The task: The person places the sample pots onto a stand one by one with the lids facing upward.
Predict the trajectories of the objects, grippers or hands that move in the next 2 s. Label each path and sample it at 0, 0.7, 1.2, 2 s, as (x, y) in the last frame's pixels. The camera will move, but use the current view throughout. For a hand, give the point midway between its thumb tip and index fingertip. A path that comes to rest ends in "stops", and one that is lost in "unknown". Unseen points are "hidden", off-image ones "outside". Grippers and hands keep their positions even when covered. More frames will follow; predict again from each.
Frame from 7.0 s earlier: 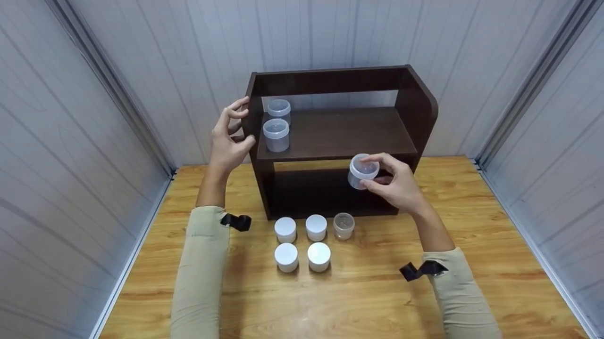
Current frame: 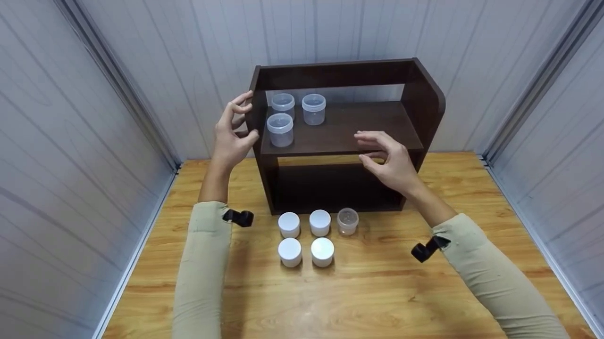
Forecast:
right hand: (355, 145) (360, 174) (359, 191) (353, 210)

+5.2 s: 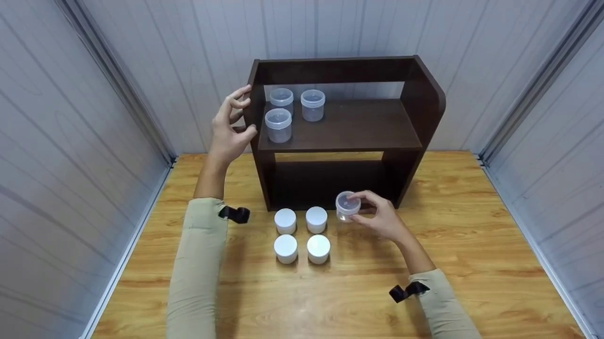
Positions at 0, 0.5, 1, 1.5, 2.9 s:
clear plastic sample pot: (347, 206) (350, 195) (349, 177) (346, 156) (318, 113)
right hand: (346, 207) (348, 196) (348, 179) (345, 156) (316, 110)

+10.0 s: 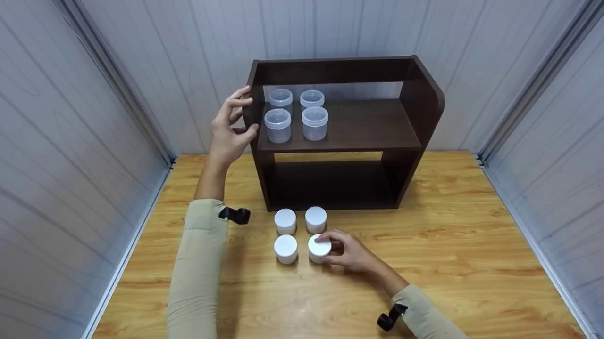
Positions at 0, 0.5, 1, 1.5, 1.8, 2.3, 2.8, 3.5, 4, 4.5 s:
white plastic sample pot: (320, 249) (329, 241) (340, 223) (351, 197) (355, 183) (360, 158) (363, 130) (361, 110) (356, 101) (351, 99)
right hand: (315, 249) (326, 240) (338, 222) (349, 198) (353, 184) (360, 159) (360, 130) (357, 108) (352, 98) (347, 95)

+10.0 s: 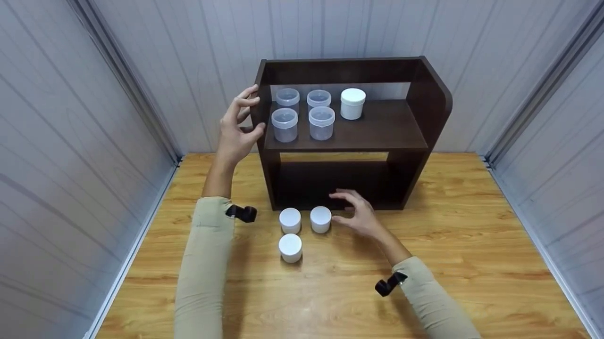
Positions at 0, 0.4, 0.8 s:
right hand: (328, 206) (322, 214) (317, 216)

